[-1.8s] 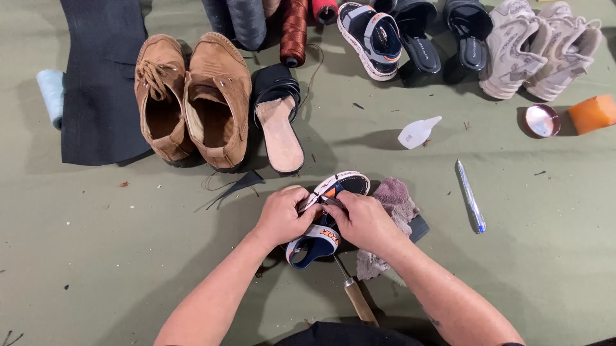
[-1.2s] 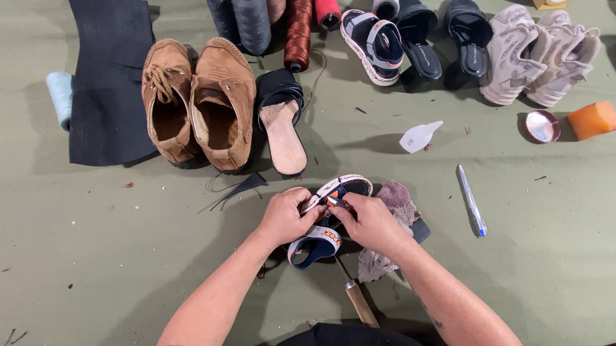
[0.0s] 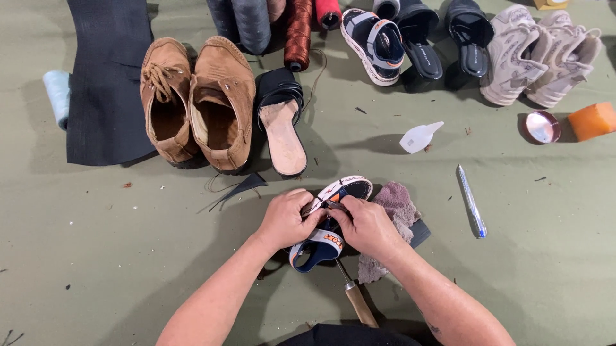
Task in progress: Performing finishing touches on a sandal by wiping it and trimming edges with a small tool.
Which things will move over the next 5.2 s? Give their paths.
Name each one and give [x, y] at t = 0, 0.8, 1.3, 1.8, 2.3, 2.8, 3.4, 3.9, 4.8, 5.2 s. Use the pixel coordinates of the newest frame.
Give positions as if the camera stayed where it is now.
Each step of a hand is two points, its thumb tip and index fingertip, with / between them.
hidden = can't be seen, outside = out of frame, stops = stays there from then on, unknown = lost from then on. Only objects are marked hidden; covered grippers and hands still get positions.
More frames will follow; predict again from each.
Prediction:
navy, grey and orange child's sandal: [328, 221] [325, 212] [323, 210] [323, 216] [323, 225] [327, 227] [330, 225] [326, 223] [331, 219] [348, 215]
red-handled thread snips: [338, 206] [344, 198] [347, 202] [343, 204] [345, 204] [346, 202] [349, 203] [348, 203] [368, 212] [377, 222]
left hand: [322, 210]/[305, 213] [312, 198]/[321, 186] [313, 188]/[322, 188] [313, 192]/[309, 191] [305, 195]/[308, 203] [310, 200]/[318, 202] [319, 210]/[323, 199] [315, 205]/[311, 196] [332, 219]/[324, 211] [351, 213]/[340, 196]
right hand: [333, 211]/[344, 212] [341, 209]/[349, 214] [340, 211]/[353, 215] [339, 210]/[351, 214] [336, 209]/[348, 216] [337, 208]/[348, 213] [342, 210]/[351, 210] [340, 209]/[353, 212] [364, 196]/[362, 206] [375, 192]/[372, 203]

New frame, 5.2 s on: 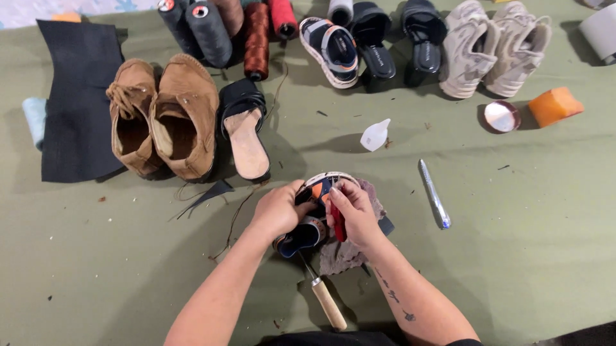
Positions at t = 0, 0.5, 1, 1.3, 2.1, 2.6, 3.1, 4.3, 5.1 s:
navy, grey and orange child's sandal: [312, 211] [306, 210] [310, 209] [322, 223] [318, 220] [311, 218] [316, 210] [320, 215] [325, 217]
red-handled thread snips: [338, 215] [336, 213] [331, 213] [331, 206] [340, 213] [338, 208] [357, 199] [348, 189] [339, 200]
left hand: [314, 210]/[306, 195] [311, 206]/[301, 181] [315, 205]/[301, 200] [317, 208]/[313, 193] [316, 206]/[310, 194] [319, 207]/[308, 198] [317, 204]/[308, 196] [323, 202]/[309, 200] [327, 203]/[310, 200]
right hand: [334, 187]/[332, 198] [333, 185]/[330, 195] [323, 187]/[324, 195] [324, 185]/[323, 189] [330, 188]/[328, 199] [336, 182]/[329, 189] [375, 170]/[360, 175] [327, 194]/[335, 190] [321, 192]/[333, 199]

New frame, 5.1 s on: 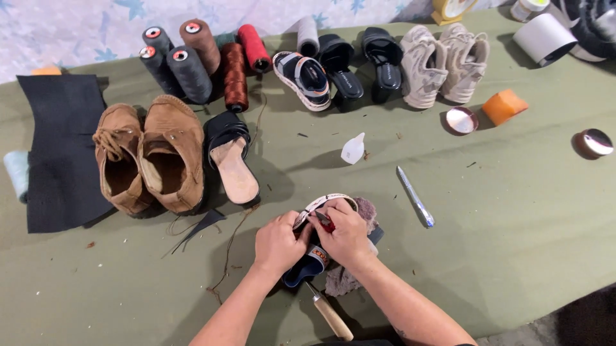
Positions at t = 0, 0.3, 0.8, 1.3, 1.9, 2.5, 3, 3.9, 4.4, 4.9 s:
red-handled thread snips: [325, 222] [328, 218] [333, 221] [347, 232] [329, 227] [323, 225] stops
left hand: [315, 227]/[298, 226] [316, 228]/[299, 225] [314, 229]/[301, 224] [310, 229]/[300, 229] [311, 230]/[302, 228] [306, 223]/[304, 236] [302, 221]/[297, 241] stops
right hand: [307, 216]/[319, 222] [312, 216]/[318, 216] [318, 219]/[321, 219] [344, 217]/[349, 200] [324, 235]/[336, 231] [322, 231]/[332, 227] [319, 233]/[330, 227] [319, 236]/[331, 233] [321, 233]/[334, 231] [321, 230]/[332, 230]

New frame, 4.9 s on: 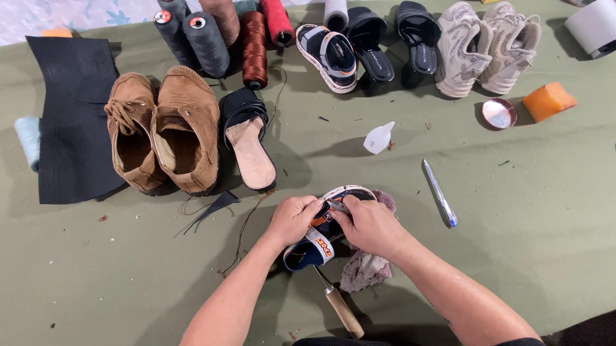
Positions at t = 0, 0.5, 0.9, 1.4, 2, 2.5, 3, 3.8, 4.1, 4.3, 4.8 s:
left hand: [321, 200]/[311, 222] [320, 199]/[311, 222] [318, 201]/[321, 194] [323, 194]/[329, 188] [321, 192]/[320, 195] [311, 196]/[311, 196] [315, 193]/[312, 196] [317, 199]/[318, 194] [319, 201]/[320, 196] [319, 199]/[323, 199] [319, 194]/[316, 199]
right hand: [337, 212]/[348, 213] [333, 218]/[344, 211] [338, 208]/[352, 211] [338, 206]/[352, 209] [339, 203]/[352, 209] [339, 201]/[353, 204] [330, 210]/[342, 207] [331, 208]/[338, 205] [333, 208]/[341, 209] stops

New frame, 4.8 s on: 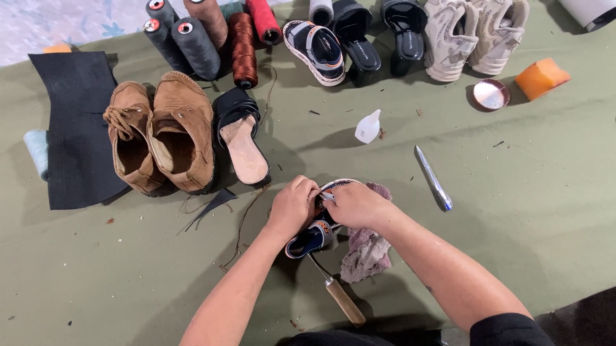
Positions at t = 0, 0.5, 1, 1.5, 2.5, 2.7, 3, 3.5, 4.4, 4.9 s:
red-handled thread snips: [327, 196] [326, 196] [326, 198] [326, 195] [326, 195] [327, 195] [325, 194] [337, 193] [345, 193] [355, 194]
left hand: [317, 189]/[314, 194] [318, 190]/[314, 193] [320, 193]/[315, 195] [319, 192]/[315, 194] [321, 192]/[315, 194] [321, 192]/[315, 195] [323, 193]/[317, 194] [297, 176]/[298, 182] [308, 180]/[296, 198] [317, 188]/[309, 194]
right hand: [327, 202]/[340, 206] [325, 201]/[339, 206] [323, 202]/[337, 207] [324, 200]/[338, 204] [326, 200]/[339, 204] [328, 200]/[339, 203] [327, 200]/[338, 205] [327, 199]/[343, 206] [331, 212]/[345, 205] [331, 201]/[341, 193]

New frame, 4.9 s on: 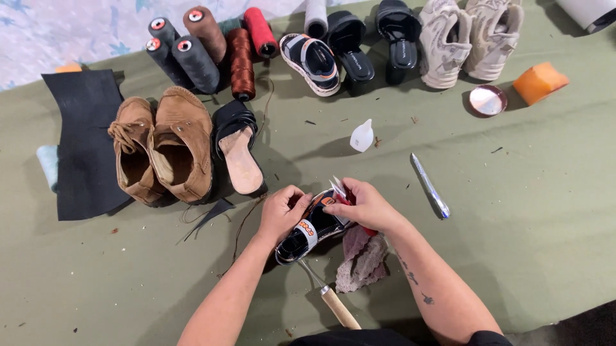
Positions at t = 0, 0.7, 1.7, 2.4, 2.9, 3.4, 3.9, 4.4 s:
navy, grey and orange child's sandal: [312, 225] [313, 226] [325, 222] [325, 220] [323, 219] [310, 222] [310, 235] [308, 235]
red-handled thread snips: [348, 202] [367, 204] [357, 199] [354, 200] [352, 200] [357, 207] [355, 209] [352, 216]
left hand: [311, 196]/[304, 202] [310, 238]/[319, 220] [341, 252]/[317, 197] [317, 221]/[312, 196] [321, 236]/[312, 196] [295, 233]/[307, 218] [289, 232]/[304, 222] [294, 226]/[305, 217]
right hand: [325, 209]/[334, 201] [338, 208]/[350, 198] [336, 193]/[347, 202] [329, 194]/[337, 186] [328, 196]/[335, 188] [337, 189]/[338, 186] [335, 192]/[337, 189] [328, 202]/[329, 192]

